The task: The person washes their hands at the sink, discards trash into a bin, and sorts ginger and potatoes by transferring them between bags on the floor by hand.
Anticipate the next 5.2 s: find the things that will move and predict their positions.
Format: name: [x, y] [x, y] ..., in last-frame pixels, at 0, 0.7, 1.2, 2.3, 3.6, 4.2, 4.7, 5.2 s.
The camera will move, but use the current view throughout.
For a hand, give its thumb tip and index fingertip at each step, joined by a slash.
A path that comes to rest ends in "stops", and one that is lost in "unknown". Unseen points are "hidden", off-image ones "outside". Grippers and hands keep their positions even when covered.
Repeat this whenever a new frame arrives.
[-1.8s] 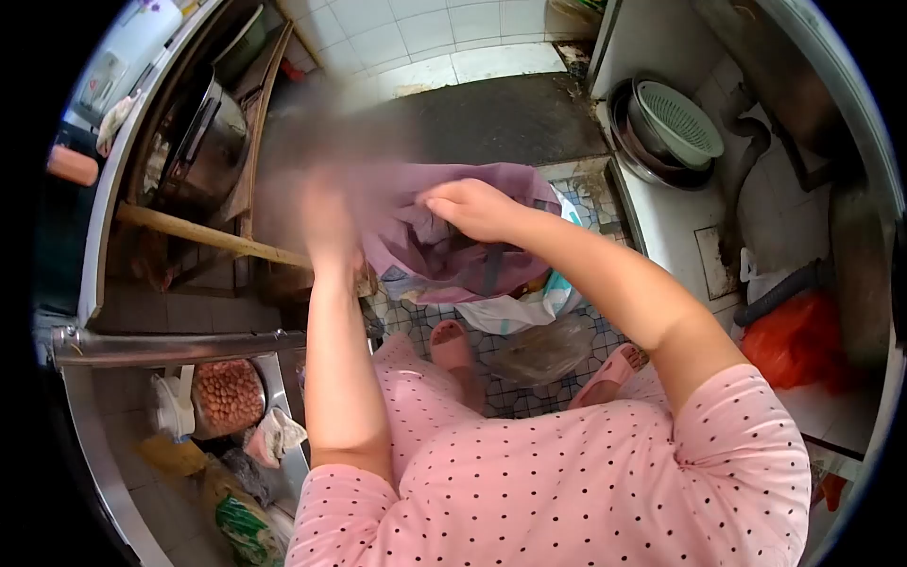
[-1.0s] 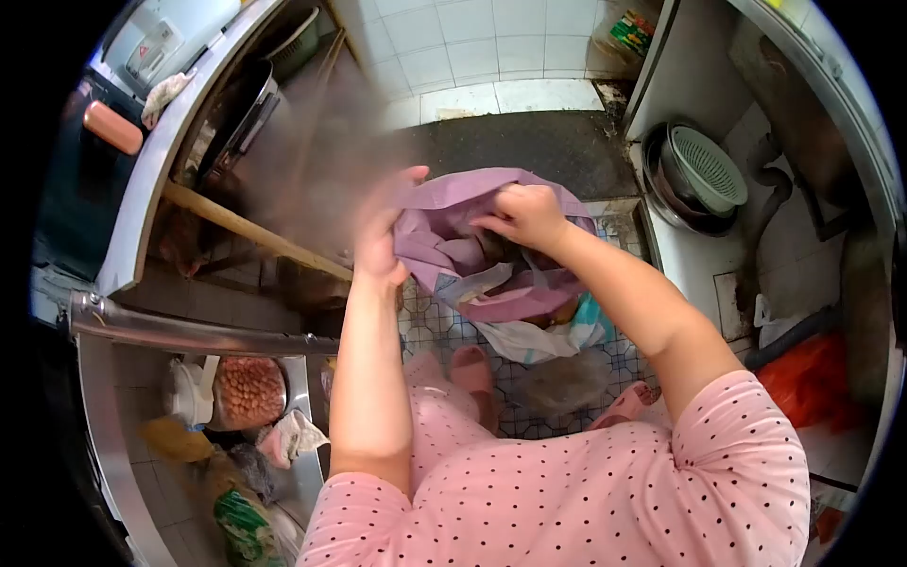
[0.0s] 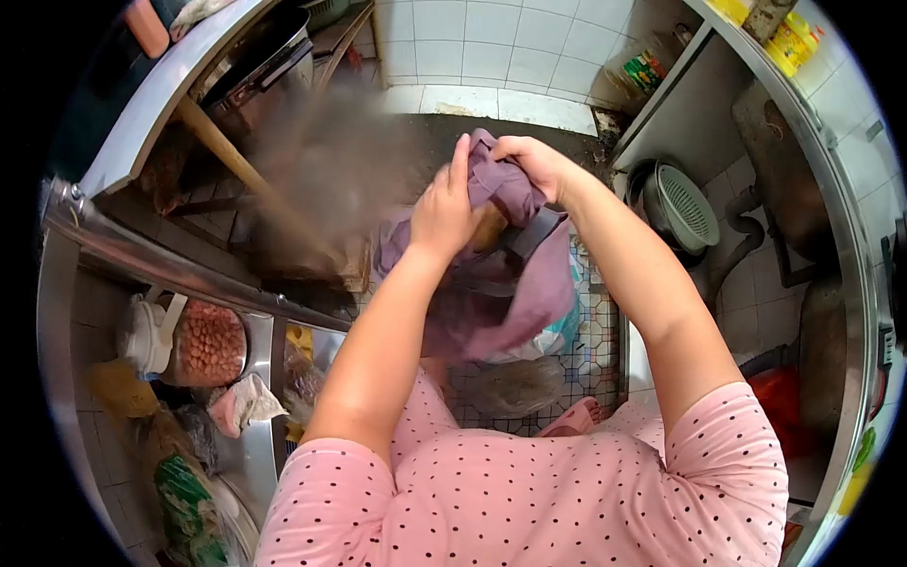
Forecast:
purple fabric bag with gray straps: [496, 255] [527, 269] [526, 278] [458, 234] [467, 226] [473, 247] [463, 239] [437, 217]
large yellow potato: [488, 227] [488, 241] [494, 232] [538, 213] hidden hidden hidden [519, 293]
left hand: [488, 207]/[462, 144] [467, 200]/[472, 194] [476, 196]/[476, 186] [389, 180]/[389, 170] [380, 157]/[391, 144] [393, 156]/[426, 148] [395, 156]/[421, 145] [359, 159]/[361, 154]
right hand: [490, 152]/[478, 161] [533, 275]/[535, 273] [486, 235]/[488, 242] [534, 210]/[534, 188] [580, 233]/[570, 222] [484, 247]/[483, 240] [484, 256]/[485, 254] [517, 251]/[519, 222]

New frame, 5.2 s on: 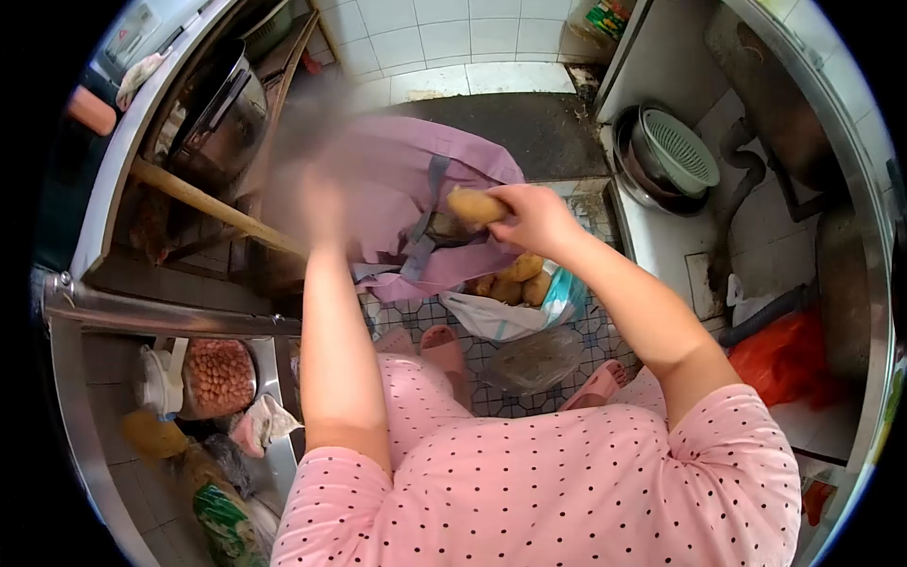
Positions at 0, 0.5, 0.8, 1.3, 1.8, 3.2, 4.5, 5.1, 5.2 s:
purple fabric bag with gray straps: [414, 207] [389, 184] [385, 178] [442, 153] [523, 158] [552, 556] outside hidden hidden
small oblong potato: [476, 207] [512, 218] [498, 234] [504, 233] hidden hidden hidden hidden hidden
left hand: [325, 168]/[326, 163] [294, 169]/[293, 152] [287, 176]/[288, 158] [342, 157]/[332, 140] [534, 252]/[515, 194] [522, 519]/[512, 504] outside outside outside
right hand: [494, 228]/[491, 197] [521, 236]/[522, 217] [503, 242]/[503, 230] [527, 171]/[504, 175] [508, 166]/[485, 173] [571, 533]/[538, 508] outside outside outside

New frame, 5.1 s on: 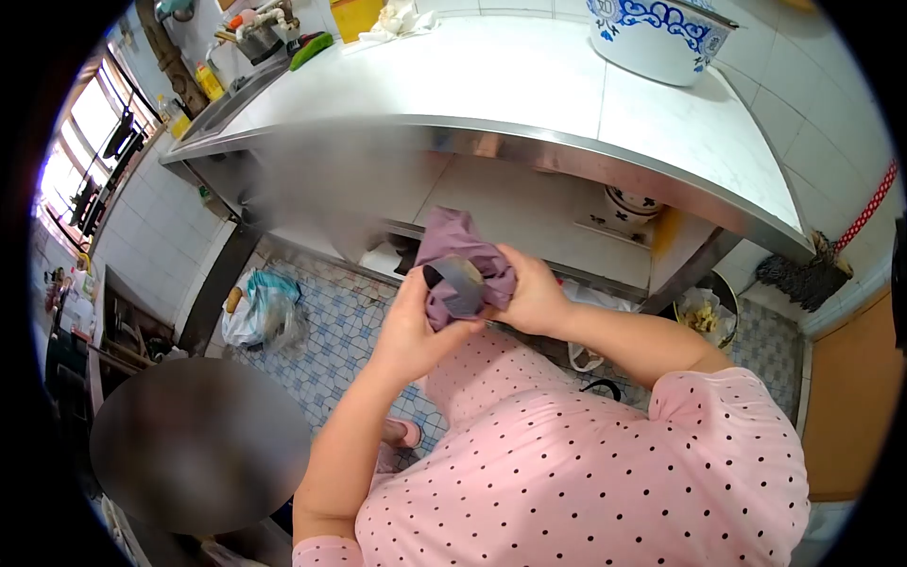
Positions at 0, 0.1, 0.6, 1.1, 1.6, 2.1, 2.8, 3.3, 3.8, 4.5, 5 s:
purple fabric bag with gray straps: [462, 266] [518, 283] [789, 337] [741, 305] [743, 301] [744, 300] [744, 300] [744, 300] [744, 300] hidden hidden
crumpled clear plastic bag: hidden hidden [662, 394] [662, 394] [662, 394] [657, 395] [736, 326] [691, 288] [700, 277] hidden hidden
left hand: [469, 324]/[448, 269] [504, 350]/[482, 268] [665, 351]/[665, 333] [660, 323]/[660, 312] [658, 320]/[658, 312] [666, 343]/[666, 336] [646, 315]/[647, 309] [604, 323]/[604, 317] [583, 305]/[585, 298] [559, 296]/[559, 290] [635, 310]/[634, 304]
right hand: [468, 319]/[478, 259] [516, 325]/[526, 260] [738, 347]/[749, 325] [699, 324]/[711, 311] [700, 324]/[716, 302] [664, 394]/[668, 387] [754, 323]/[748, 319] [678, 307]/[688, 295] [702, 294]/[719, 271] [690, 285]/[692, 275] [702, 279]/[706, 270]

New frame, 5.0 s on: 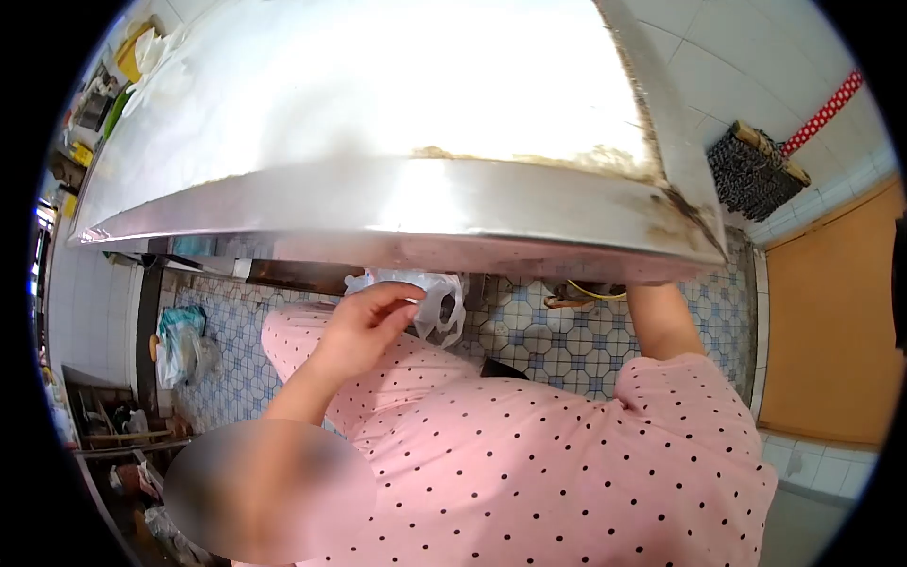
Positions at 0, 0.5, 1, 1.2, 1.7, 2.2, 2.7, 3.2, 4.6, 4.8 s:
white woven sack with blue stripe: hidden hidden outside outside outside outside outside outside [153, 407] [168, 391]
left hand: [410, 312]/[416, 297] [195, 445]/[186, 427] outside outside outside outside outside outside [123, 430]/[106, 422] [130, 404]/[128, 401]
right hand: [577, 212]/[584, 197] [218, 472]/[200, 473] outside outside outside outside outside outside [125, 376]/[121, 380] [131, 374]/[135, 373]

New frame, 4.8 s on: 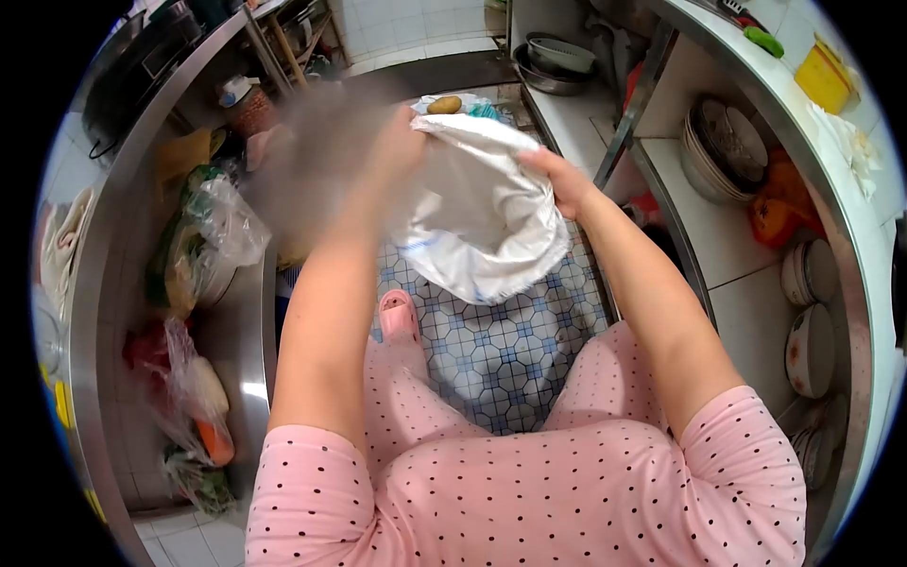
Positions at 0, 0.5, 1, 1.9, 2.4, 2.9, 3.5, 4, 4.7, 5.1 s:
white woven sack with blue stripe: [479, 207] [452, 161] [439, 165] [421, 86] [434, 60] [392, 106] [448, 37] [529, 52] [552, 93] [536, 94]
left hand: [427, 134]/[426, 125] [428, 148]/[423, 87] [380, 124]/[388, 115] [399, 65]/[400, 44] [439, 76]/[437, 47] [333, 91]/[335, 91] [418, 24]/[422, 1] [498, 62]/[501, 46] [518, 108]/[525, 111] [486, 95]/[497, 86]
right hand: [519, 157]/[500, 149] [508, 119]/[498, 109] [467, 125]/[495, 102] [459, 72]/[453, 73] [478, 42]/[460, 40] [426, 87]/[421, 81] [482, 17]/[480, 13] [578, 61]/[572, 62] [560, 106]/[558, 98] [542, 103]/[547, 105]

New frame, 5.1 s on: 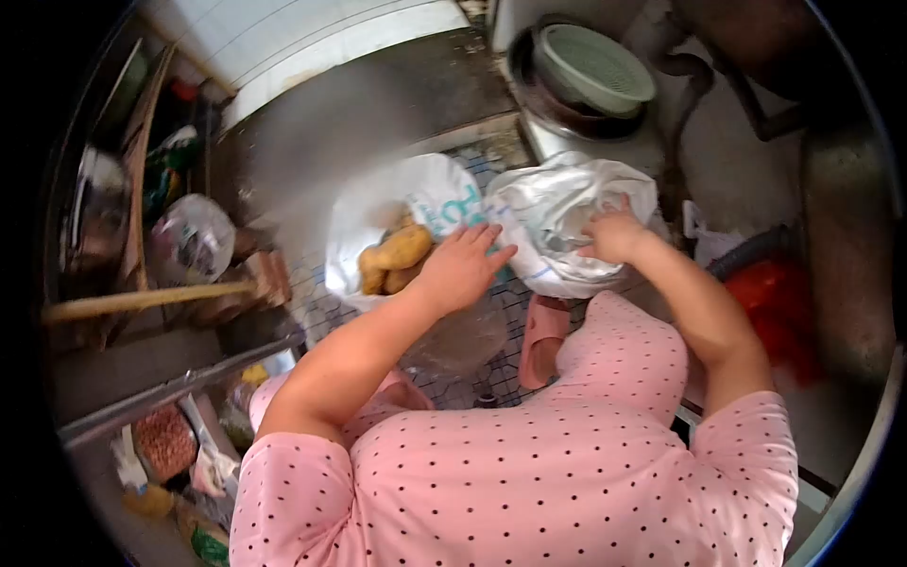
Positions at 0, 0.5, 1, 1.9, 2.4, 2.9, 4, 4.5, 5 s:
large yellow potato: [405, 247] [405, 240] [381, 246] [639, 227] hidden hidden hidden [626, 265] hidden
rounded yellow-brown potato: [432, 263] [432, 263] [432, 263] [434, 260] [434, 258] [430, 279] [400, 230] [438, 255] [630, 234]
white woven sack with blue stripe: [570, 221] [620, 233] stops
left hand: [483, 270]/[505, 243] [408, 251]/[396, 238] [364, 242]/[363, 228] [448, 246]/[446, 229] [433, 281]/[429, 251] [435, 304]/[415, 258] [404, 271]/[373, 217] [416, 229]/[422, 209] [401, 230]/[400, 219]
right hand: [582, 255]/[586, 236] [423, 244]/[428, 216] [404, 212]/[397, 218] [631, 228]/[644, 218] [498, 194]/[494, 181] [468, 262]/[464, 251] [417, 213]/[398, 211] [451, 232]/[427, 245] [646, 223]/[638, 226]

